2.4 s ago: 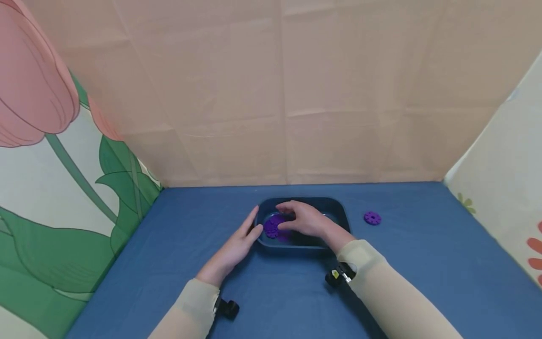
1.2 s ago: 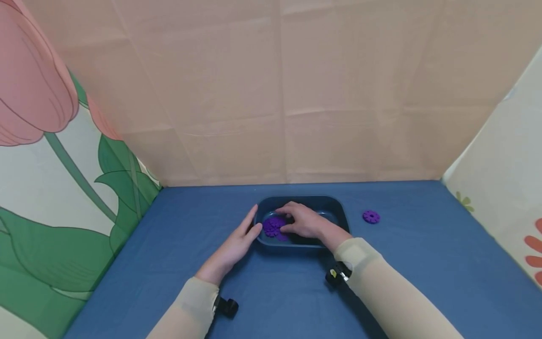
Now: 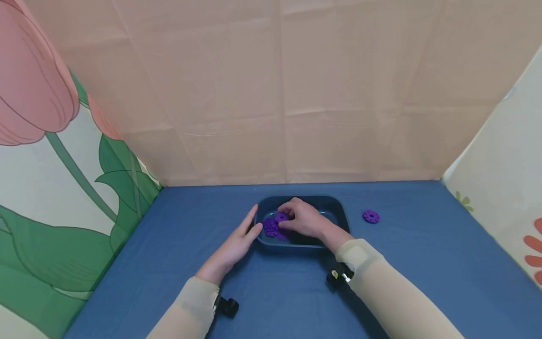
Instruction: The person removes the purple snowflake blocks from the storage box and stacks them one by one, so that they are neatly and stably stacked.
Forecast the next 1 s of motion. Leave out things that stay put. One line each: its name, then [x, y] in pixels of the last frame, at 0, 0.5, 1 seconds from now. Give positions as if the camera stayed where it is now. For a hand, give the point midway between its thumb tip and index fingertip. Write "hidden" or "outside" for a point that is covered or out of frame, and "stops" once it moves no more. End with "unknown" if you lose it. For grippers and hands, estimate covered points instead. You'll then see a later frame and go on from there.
purple snowflake block: [280, 218] [281, 212] [287, 203]
right hand: [288, 218] [288, 212] [293, 205]

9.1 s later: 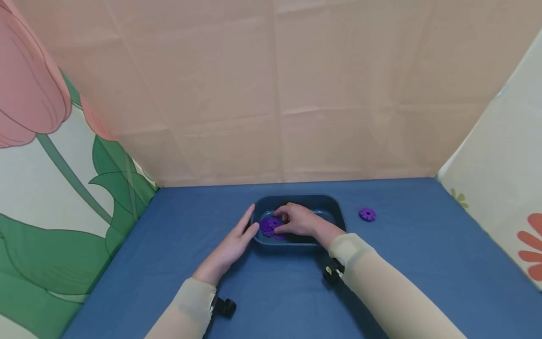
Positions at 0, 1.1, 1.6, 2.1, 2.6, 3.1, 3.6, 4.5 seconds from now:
purple snowflake block: [274, 222] [276, 214] [280, 209] [292, 205] [312, 204] [332, 198] [349, 194] [367, 202]
right hand: [284, 224] [284, 216] [288, 210] [301, 207] [320, 206] [340, 199] [359, 195] [377, 203]

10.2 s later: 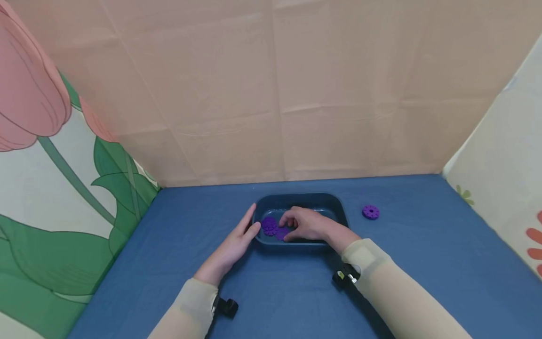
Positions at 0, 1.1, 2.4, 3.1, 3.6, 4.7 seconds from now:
purple snowflake block: [282, 233] [281, 226] [279, 227] [280, 225] [281, 224] [284, 217]
right hand: [292, 234] [290, 226] [288, 228] [289, 226] [289, 226] [292, 219]

